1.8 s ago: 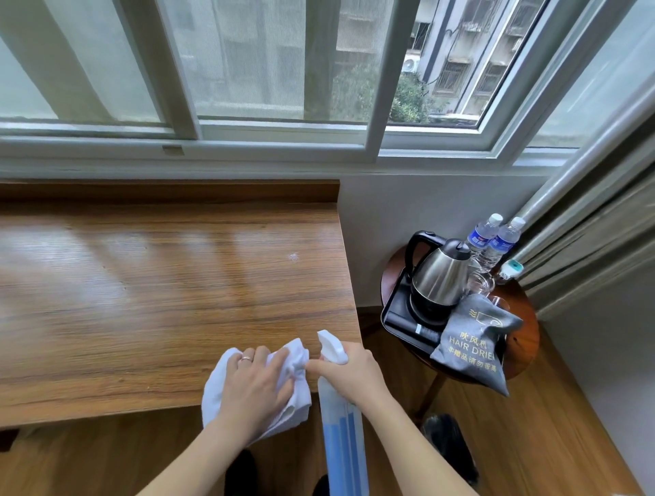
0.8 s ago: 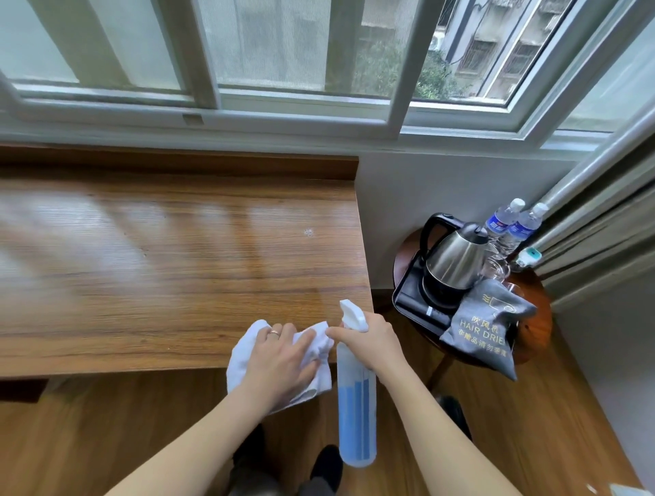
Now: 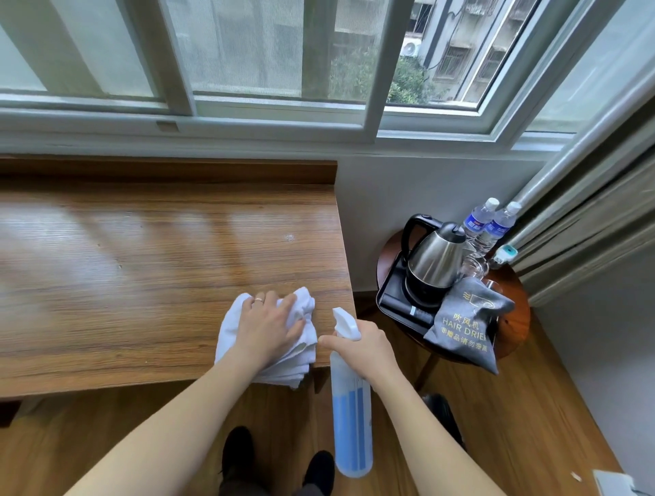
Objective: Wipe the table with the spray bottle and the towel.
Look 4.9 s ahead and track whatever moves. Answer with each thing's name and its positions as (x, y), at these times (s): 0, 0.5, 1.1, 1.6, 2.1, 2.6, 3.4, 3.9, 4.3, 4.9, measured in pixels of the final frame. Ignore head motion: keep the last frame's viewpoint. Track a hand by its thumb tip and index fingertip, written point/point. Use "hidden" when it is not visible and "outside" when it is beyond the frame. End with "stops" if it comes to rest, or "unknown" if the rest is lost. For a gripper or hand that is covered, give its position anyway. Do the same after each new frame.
white towel: (266, 341) (270, 373) (254, 322) (243, 293) (243, 294) (245, 267) (263, 282) (270, 242) (261, 274) (265, 234)
spray bottle with blue liquid: (350, 397) (349, 386) (325, 337) (318, 306) (326, 290) (332, 272) (328, 260) (331, 259) (331, 257) (331, 236)
left hand: (298, 321)/(286, 307) (303, 359)/(295, 340) (278, 296)/(265, 287) (267, 270)/(259, 262) (269, 271)/(260, 260) (265, 244)/(256, 237) (300, 265)/(288, 253) (299, 222)/(284, 220) (292, 259)/(282, 246) (295, 216)/(281, 211)
right hand: (322, 337)/(336, 343) (319, 328)/(332, 334) (292, 284)/(310, 290) (293, 254)/(310, 266) (291, 242)/(307, 254) (302, 227)/(316, 239) (303, 214)/(319, 231) (309, 219)/(320, 230) (305, 212)/(320, 226) (307, 204)/(325, 206)

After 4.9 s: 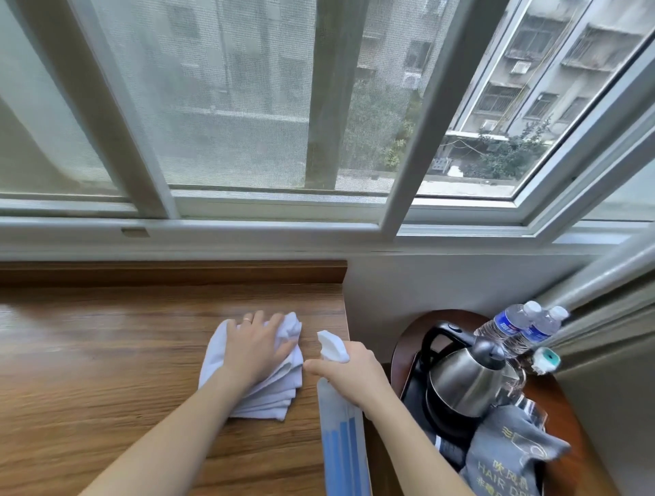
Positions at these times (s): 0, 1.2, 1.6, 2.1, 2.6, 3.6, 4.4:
white towel: (253, 367) (261, 338) (259, 331) (263, 362) (274, 326) (271, 395) (300, 322)
spray bottle with blue liquid: (341, 422) (340, 402) (355, 410) (370, 401) (383, 406) (385, 421) (382, 389)
left hand: (292, 341)/(275, 329) (299, 313)/(282, 304) (297, 315)/(283, 299) (305, 340)/(289, 326) (308, 305)/(291, 295) (314, 366)/(296, 353) (333, 300)/(315, 293)
right hand: (308, 362)/(332, 369) (307, 346)/(325, 355) (320, 350)/(342, 358) (338, 339)/(351, 349) (347, 348)/(363, 353) (352, 367)/(371, 374) (351, 343)/(373, 350)

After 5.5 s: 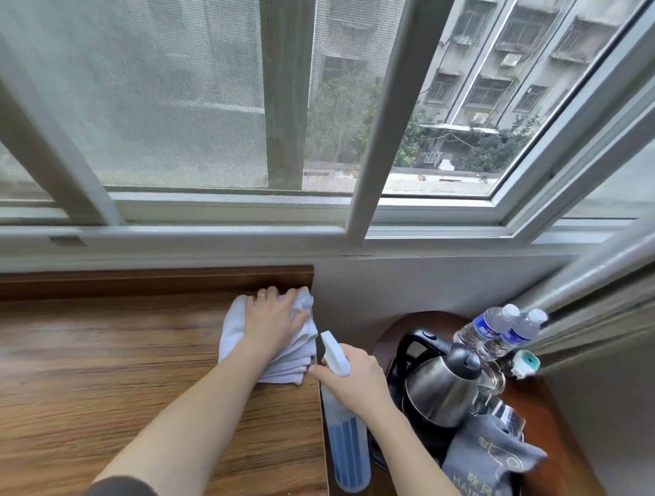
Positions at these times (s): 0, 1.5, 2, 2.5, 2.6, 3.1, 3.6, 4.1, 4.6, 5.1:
white towel: (268, 337) (251, 475) outside (250, 473) outside outside outside outside outside outside
spray bottle with blue liquid: (343, 417) outside outside outside outside outside outside outside outside outside
left hand: (304, 313)/(286, 304) (304, 442)/(283, 418) (303, 454)/(281, 433) (298, 444)/(279, 420) (300, 466)/(282, 438) outside/(288, 485) (313, 463)/(285, 430) outside outside/(295, 484) outside
right hand: (312, 363)/(333, 370) (320, 467)/(350, 459) (321, 484)/(348, 474) outside outside outside outside outside outside outside

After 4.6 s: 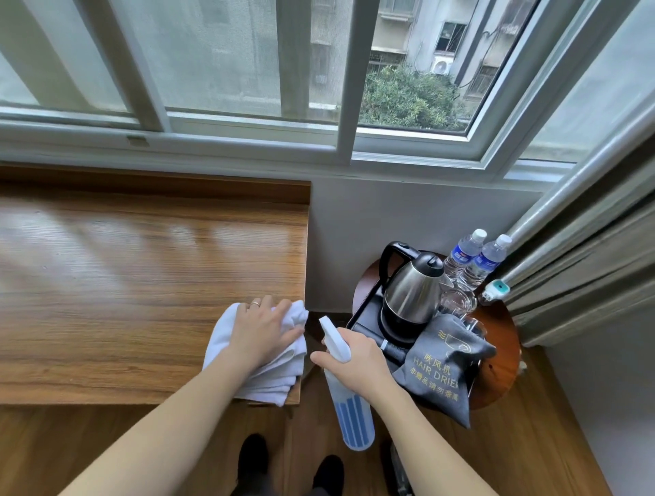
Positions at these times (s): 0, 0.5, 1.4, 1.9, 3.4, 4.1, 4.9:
white towel: (257, 352) (259, 384) (254, 323) (263, 300) hidden hidden (267, 269)
spray bottle with blue liquid: (348, 392) (350, 380) (319, 334) (333, 308) (453, 189) (435, 228) (428, 226)
left hand: (300, 326)/(281, 313) (305, 369)/(289, 352) (296, 307)/(279, 297) (301, 287)/(285, 279) (447, 214)/(447, 200) (429, 246)/(432, 235) (394, 218)/(393, 204)
right hand: (315, 352)/(334, 354) (319, 342)/(336, 345) (300, 295)/(320, 303) (315, 277)/(332, 283) (442, 200)/(451, 188) (421, 241)/(431, 228) (419, 207)/(435, 191)

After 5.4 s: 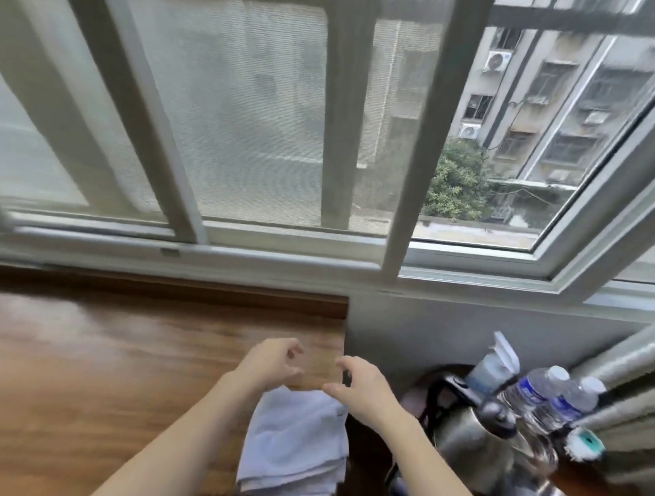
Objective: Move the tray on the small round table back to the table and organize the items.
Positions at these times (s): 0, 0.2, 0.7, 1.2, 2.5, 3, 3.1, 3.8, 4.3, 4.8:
white towel: (294, 442) (294, 442) (289, 450) (290, 446) (238, 314) (219, 305) (203, 303) (72, 334) (61, 347) (90, 331)
left hand: (303, 371)/(302, 352) (280, 391)/(279, 375) (280, 409)/(276, 385) (276, 385)/(285, 380) (214, 278)/(207, 276) (183, 269)/(175, 267) (165, 269)/(157, 270) (28, 295)/(22, 288) (26, 306)/(23, 300) (59, 288)/(60, 285)
right hand: (326, 383)/(334, 357) (321, 389)/(327, 376) (324, 412)/(331, 407) (319, 407)/(329, 416) (271, 293)/(279, 289) (247, 262)/(254, 268) (234, 259)/(239, 262) (90, 291)/(97, 295) (75, 306)/(79, 311) (106, 288)/(105, 294)

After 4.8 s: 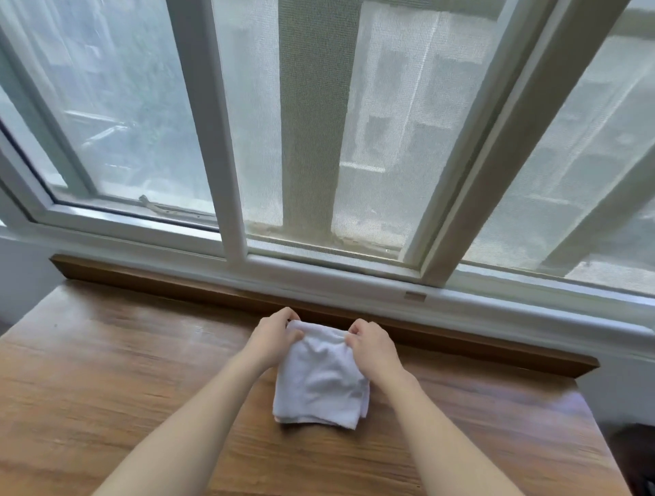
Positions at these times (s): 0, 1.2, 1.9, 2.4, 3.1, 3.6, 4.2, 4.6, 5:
left hand: (300, 329)/(299, 325) (322, 372)/(314, 338) (327, 390)/(314, 330) (318, 358)/(320, 317) (462, 421)/(471, 368) outside outside outside outside
right hand: (352, 332)/(351, 340) (318, 366)/(333, 360) (313, 368)/(339, 333) (321, 346)/(351, 321) (480, 418)/(527, 401) outside outside outside outside

